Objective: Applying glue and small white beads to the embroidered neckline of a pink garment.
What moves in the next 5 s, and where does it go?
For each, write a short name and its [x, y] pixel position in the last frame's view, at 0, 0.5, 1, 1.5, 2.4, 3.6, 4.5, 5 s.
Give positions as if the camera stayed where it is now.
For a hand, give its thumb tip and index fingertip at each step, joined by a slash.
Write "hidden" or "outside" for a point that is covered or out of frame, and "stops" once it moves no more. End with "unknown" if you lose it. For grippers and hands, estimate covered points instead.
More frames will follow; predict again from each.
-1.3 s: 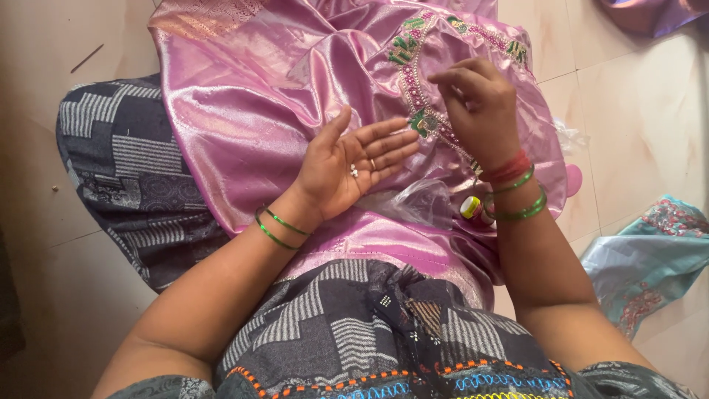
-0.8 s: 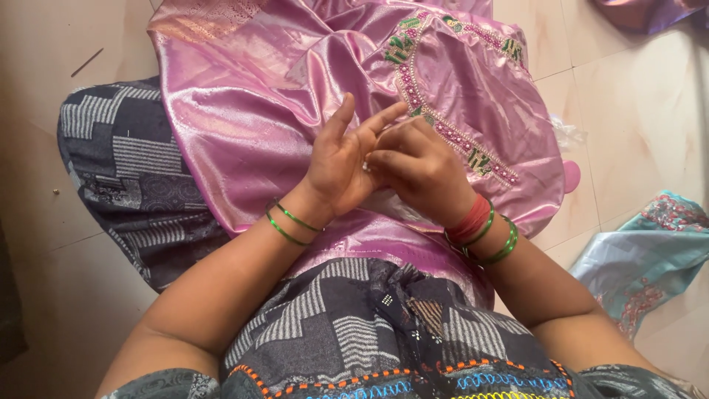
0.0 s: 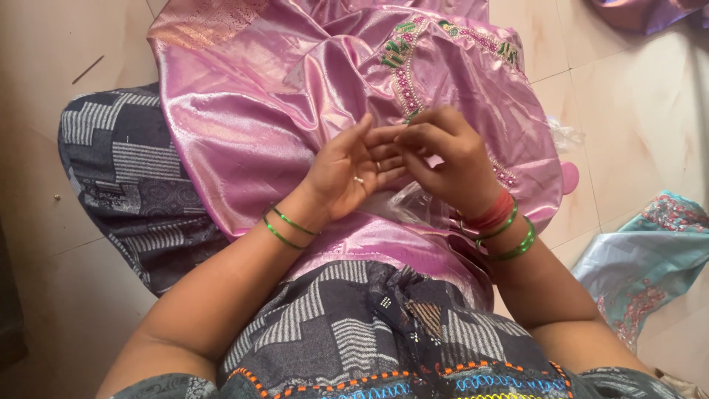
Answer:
bunch of small white beads: [359, 180] hidden hidden hidden hidden [446, 188] [395, 183] [368, 180]
single small white bead: [388, 151] [402, 142] [399, 140] [408, 84] [407, 86] hidden hidden hidden
left hand: [359, 108]/[409, 129] [392, 142]/[405, 137] [389, 145]/[400, 138] [384, 148]/[396, 139] [381, 148]/[394, 140] [391, 104]/[465, 105] [385, 135]/[446, 145] [377, 130]/[411, 141]
right hand: [404, 150]/[403, 137] [408, 145]/[409, 136] [406, 141]/[404, 131] [411, 85]/[414, 80] [416, 87]/[410, 81] [494, 142]/[469, 141] [396, 187]/[378, 147] [542, 147]/[550, 126]

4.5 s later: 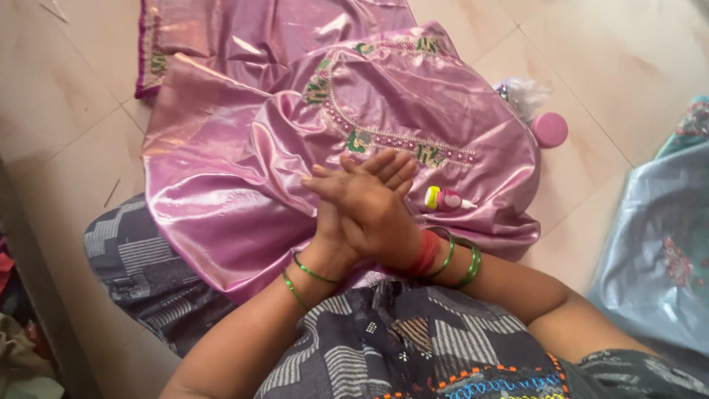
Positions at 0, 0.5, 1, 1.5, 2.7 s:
pink satin embroidered garment: [327, 153] [327, 153] [327, 153] [327, 153] [346, 166]
bunch of small white beads: [358, 199] [336, 204] hidden hidden hidden
left hand: [332, 161]/[390, 150] [328, 159]/[363, 157] [320, 142]/[325, 105] [311, 133]/[325, 145] [317, 207]/[313, 202]
right hand: [348, 204]/[311, 177] [472, 119]/[467, 98] [502, 174]/[496, 143] [487, 153]/[481, 146] [512, 197]/[511, 191]

